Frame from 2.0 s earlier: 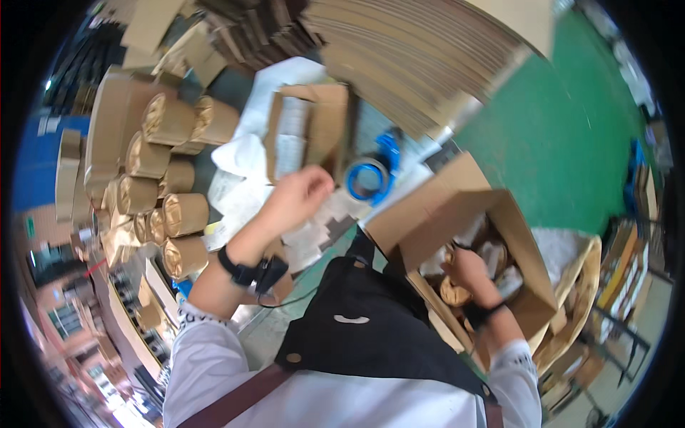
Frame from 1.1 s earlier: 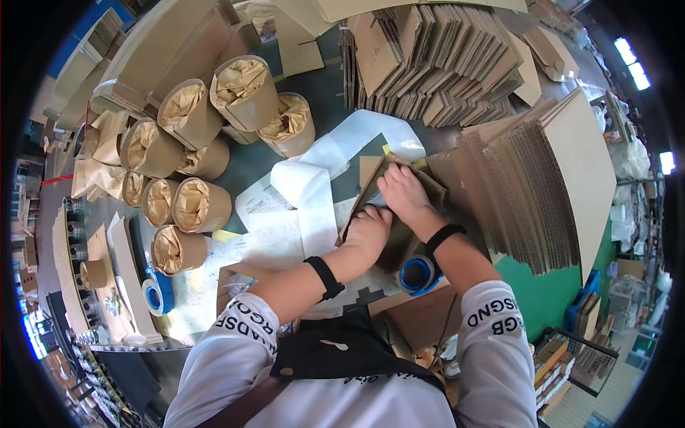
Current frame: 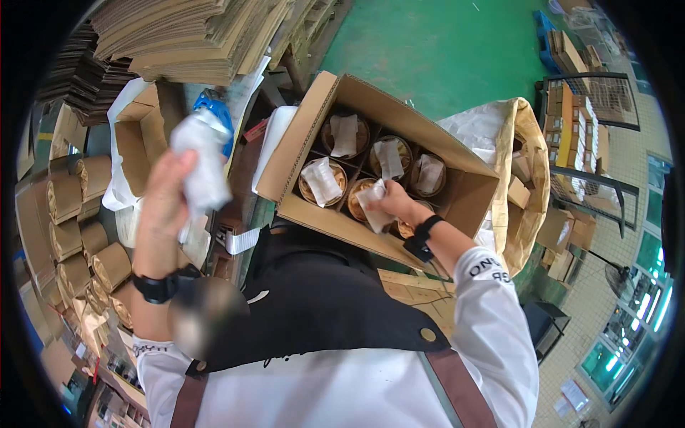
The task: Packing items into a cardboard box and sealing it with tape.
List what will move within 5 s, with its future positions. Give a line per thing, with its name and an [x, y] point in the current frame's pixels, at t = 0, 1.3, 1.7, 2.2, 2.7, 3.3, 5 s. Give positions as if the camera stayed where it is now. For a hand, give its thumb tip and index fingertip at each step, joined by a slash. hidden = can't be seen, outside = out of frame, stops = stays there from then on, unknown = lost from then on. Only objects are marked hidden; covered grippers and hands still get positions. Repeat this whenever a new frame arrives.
small cardboard box for white packets: [141, 144] [141, 144] [483, 147] hidden hidden hidden hidden
long white label backing strip: [118, 182] [118, 182] [118, 182] [118, 182] [118, 182] [118, 182] [249, 240]
left hand: [193, 152]/[209, 141] [130, 217]/[128, 212] [293, 337]/[288, 303] outside [199, 390]/[203, 380] [155, 235]/[159, 227] [238, 275]/[221, 253]
right hand: [368, 207]/[377, 189] [286, 209]/[265, 177] [495, 223]/[514, 214] [502, 195]/[504, 180] [304, 262]/[290, 247] [220, 265]/[204, 231] [315, 180]/[312, 153]

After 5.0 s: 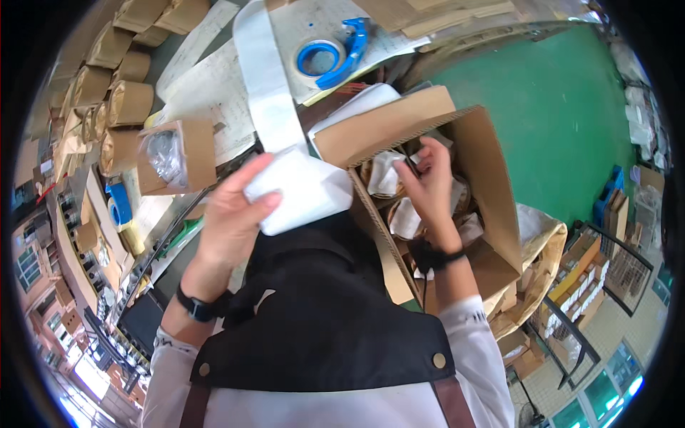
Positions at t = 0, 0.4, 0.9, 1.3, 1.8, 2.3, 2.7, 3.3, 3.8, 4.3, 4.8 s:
long white label backing strip: [287, 171] [298, 175] [284, 165] [310, 175] [313, 173] [320, 186] [337, 194] [329, 195] [334, 196] [341, 200] [341, 208]
left hand: [274, 197]/[271, 161] [308, 177]/[344, 194] [312, 195]/[322, 177] [352, 224]/[359, 191] [316, 186]/[340, 190] [353, 230]/[362, 210] [378, 238]/[383, 234] [364, 218]/[361, 180] [406, 230]/[405, 235] [395, 208]/[395, 214] [410, 218]/[413, 216]
right hand: [397, 170]/[413, 147] [373, 225]/[368, 194] [446, 152]/[450, 143] [387, 231]/[392, 168] [445, 252]/[444, 247] [409, 227]/[428, 190] [405, 262]/[401, 244] [463, 203]/[465, 195] [419, 267]/[434, 220] [463, 246]/[462, 245] [477, 234]/[487, 225]

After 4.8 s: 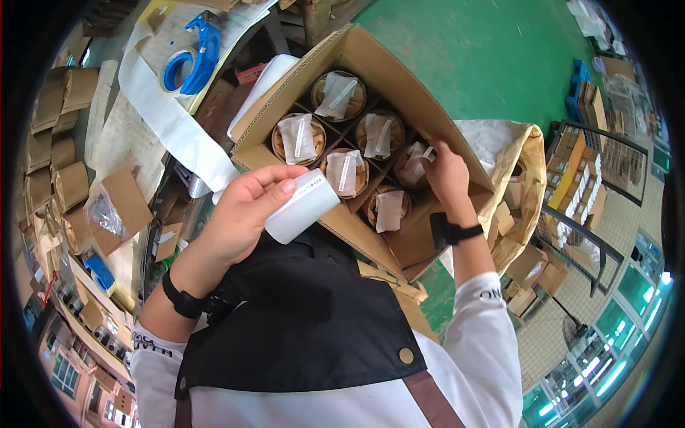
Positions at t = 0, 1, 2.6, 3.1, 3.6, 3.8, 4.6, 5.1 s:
long white label backing strip: [262, 193] [247, 188] [250, 284] [229, 291] [328, 302] [412, 284] [220, 180] hidden
left hand: [292, 177]/[304, 173] [323, 210]/[324, 222] [203, 269]/[236, 265] [222, 260]/[239, 246] [341, 307]/[364, 273] [360, 251]/[390, 237] [137, 173]/[192, 127] [65, 180]/[83, 164]
right hand: [423, 162]/[430, 149] [337, 224]/[333, 199] [324, 300]/[305, 216] [273, 370]/[295, 363] [332, 315]/[369, 306] [430, 302]/[441, 295] [170, 129]/[170, 113] [60, 171]/[54, 139]

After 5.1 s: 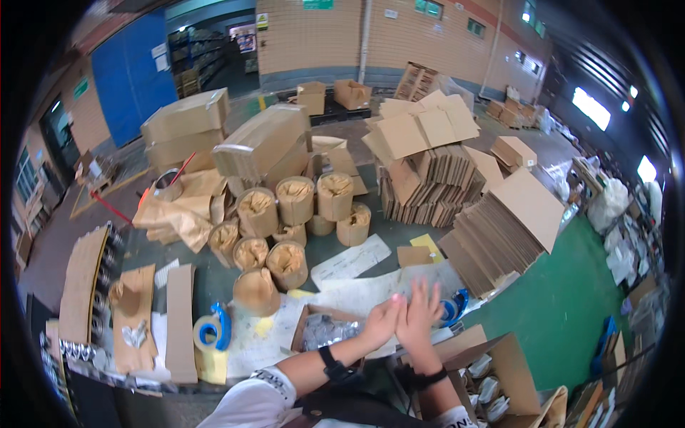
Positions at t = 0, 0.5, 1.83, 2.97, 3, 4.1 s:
long white label backing strip: [445, 234] [344, 50] hidden hidden hidden hidden
small cardboard box of bagged rings: [326, 332] [326, 332] [347, 333] [364, 322] stops
bunch of clear bags with rings: hidden hidden hidden [339, 306] [338, 303] [482, 381]
left hand: [390, 299]/[400, 306] [348, 66]/[339, 36] [327, 356]/[318, 357] [333, 299]/[335, 293] [334, 297]/[335, 290] [481, 378]/[482, 379]
right hand: [413, 299]/[424, 281] [456, 313]/[458, 302] [384, 338]/[389, 328] [487, 404]/[487, 395] [489, 404]/[489, 395] [500, 396]/[498, 394]

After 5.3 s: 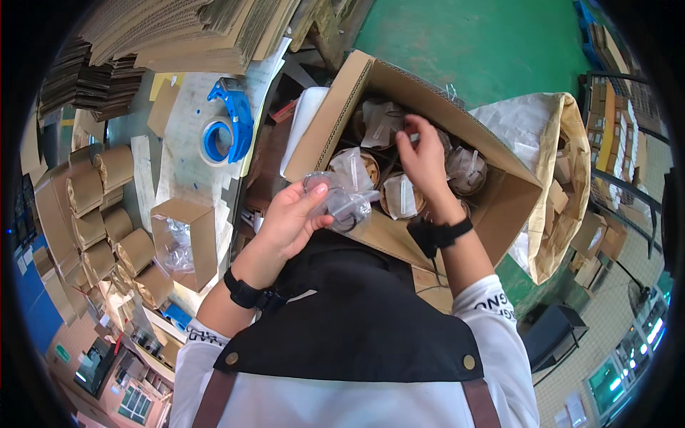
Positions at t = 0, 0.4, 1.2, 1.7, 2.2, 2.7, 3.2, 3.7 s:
bunch of clear bags with rings: [337, 201] [346, 199] [310, 202] [359, 213] [387, 217] [367, 201] [313, 217] [165, 258]
clear bag with ring: hidden hidden hidden hidden [424, 218] [445, 218] [451, 218] [455, 219]
left hand: [323, 186]/[330, 182] [331, 181]/[341, 178] [316, 205]/[313, 183] [369, 220]/[373, 193] [396, 220]/[395, 200] [383, 205]/[384, 187] [318, 214]/[325, 185] [153, 258]/[150, 249]
right hand: [407, 132]/[416, 121] [350, 201]/[346, 180] [360, 168]/[362, 166] [416, 197]/[424, 193] [443, 219]/[443, 219] [466, 213]/[464, 213] [428, 211]/[434, 201] [462, 220]/[473, 209]

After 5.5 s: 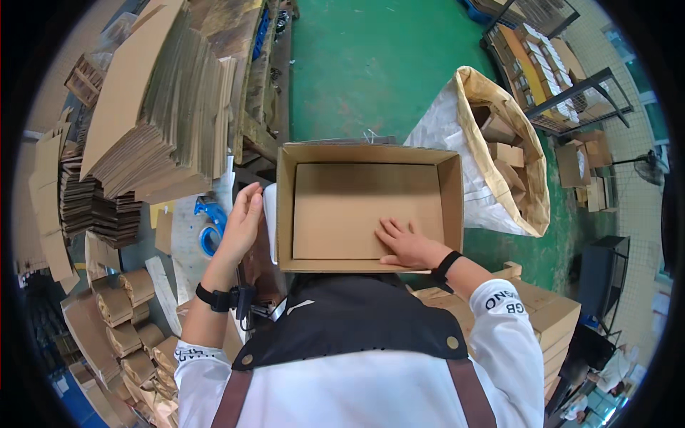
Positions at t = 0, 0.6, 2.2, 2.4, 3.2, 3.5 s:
large cardboard carton: [369, 208] [373, 204] [352, 190] [348, 203] [357, 204] [357, 204]
blue tape dispenser: [211, 227] hidden [244, 236] [359, 181] [390, 203] [343, 201]
left hand: [255, 194]/[258, 185] [286, 218]/[302, 204] [319, 214]/[316, 201] [335, 211]/[331, 196] [365, 189]/[372, 198] [320, 196]/[321, 198]
right hand: [393, 237]/[384, 220] [381, 218]/[376, 208] [288, 222]/[282, 201] [398, 200]/[383, 163] [410, 209]/[402, 191] [371, 216]/[368, 189]

